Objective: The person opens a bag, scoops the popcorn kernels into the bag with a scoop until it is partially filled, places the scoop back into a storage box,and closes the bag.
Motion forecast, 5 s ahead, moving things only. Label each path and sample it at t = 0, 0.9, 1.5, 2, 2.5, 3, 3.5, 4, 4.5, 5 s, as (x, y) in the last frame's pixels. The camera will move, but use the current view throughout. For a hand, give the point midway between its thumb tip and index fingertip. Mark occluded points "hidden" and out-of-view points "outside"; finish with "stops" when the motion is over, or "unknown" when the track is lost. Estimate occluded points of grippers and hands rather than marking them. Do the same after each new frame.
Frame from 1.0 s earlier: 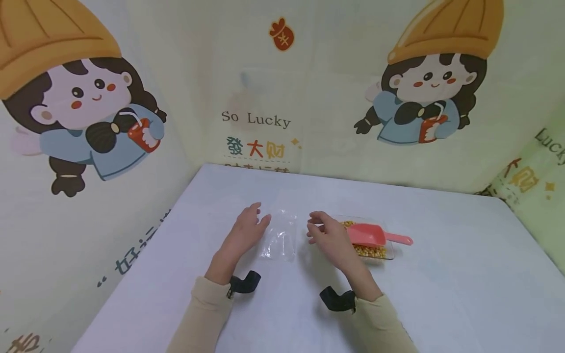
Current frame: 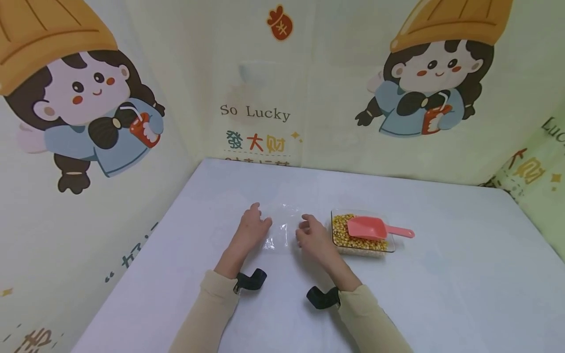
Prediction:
clear plastic zip bag: (281, 228) (285, 229) (284, 213) (291, 211) (292, 211) (295, 210) (303, 215) (304, 218) stops
left hand: (261, 213) (268, 212) (274, 201) (281, 198) (277, 197) (282, 200) (298, 218) (302, 223) (309, 225) (307, 223)
right hand: (299, 225) (301, 218) (303, 211) (305, 207) (309, 206) (314, 203) (312, 204) (310, 209) (305, 218) (306, 216)

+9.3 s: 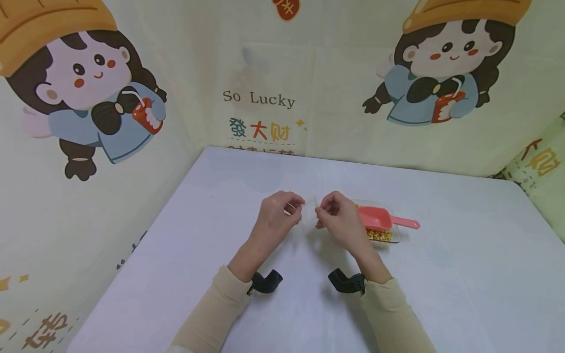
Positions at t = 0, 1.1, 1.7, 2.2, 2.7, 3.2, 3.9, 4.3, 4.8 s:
left hand: (301, 208) (302, 206) (300, 206) (315, 212) (320, 216) (315, 216) (315, 216) (315, 218) (319, 218)
right hand: (318, 210) (321, 204) (324, 203) (322, 203) (319, 205) (321, 205) (339, 203) (374, 199) (404, 200)

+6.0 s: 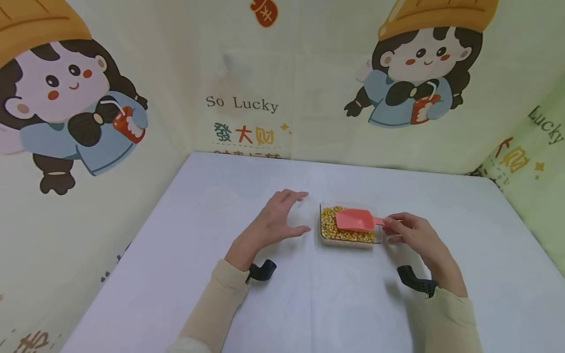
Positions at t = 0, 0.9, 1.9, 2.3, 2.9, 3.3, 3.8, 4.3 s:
pink plastic scoop: (363, 221) (361, 225) (374, 225) (387, 226) (384, 228) (376, 229) (368, 229) (363, 227)
right hand: (387, 220) (396, 217) (406, 208) (409, 203) (399, 208) (390, 211) stops

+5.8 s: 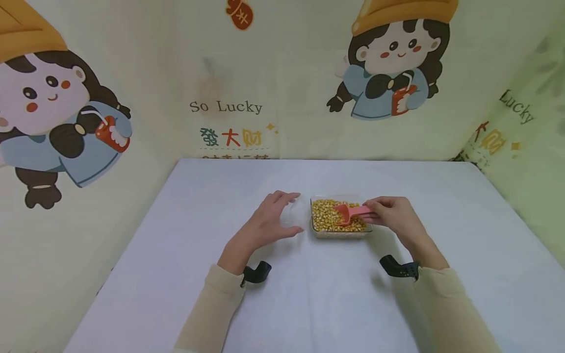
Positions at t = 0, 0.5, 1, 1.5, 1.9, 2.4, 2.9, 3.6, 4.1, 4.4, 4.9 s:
pink plastic scoop: (350, 212) (351, 215) (353, 214) (354, 215) (352, 215) (355, 213) (356, 212) (353, 208) (338, 209) (332, 210) (329, 209)
right hand: (368, 204) (371, 206) (377, 208) (382, 210) (381, 210) (386, 209) (388, 207) (387, 203) (369, 202) (362, 202) (358, 199)

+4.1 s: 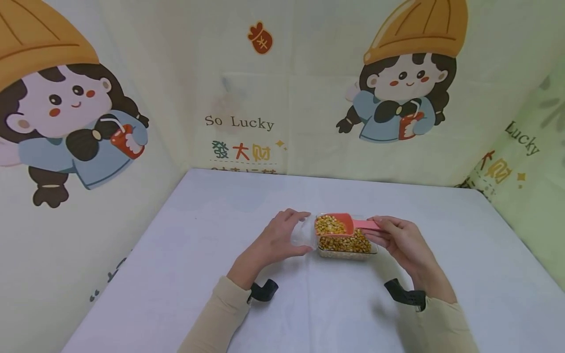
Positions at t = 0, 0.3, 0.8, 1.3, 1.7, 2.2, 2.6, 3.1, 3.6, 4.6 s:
pink plastic scoop: (344, 226) (338, 226) (335, 225) (330, 224) (328, 224) (328, 224) (326, 224) (328, 225) (342, 219) (369, 221)
right hand: (375, 220) (368, 220) (364, 217) (359, 215) (355, 214) (353, 213) (348, 213) (353, 215) (373, 213) (402, 216)

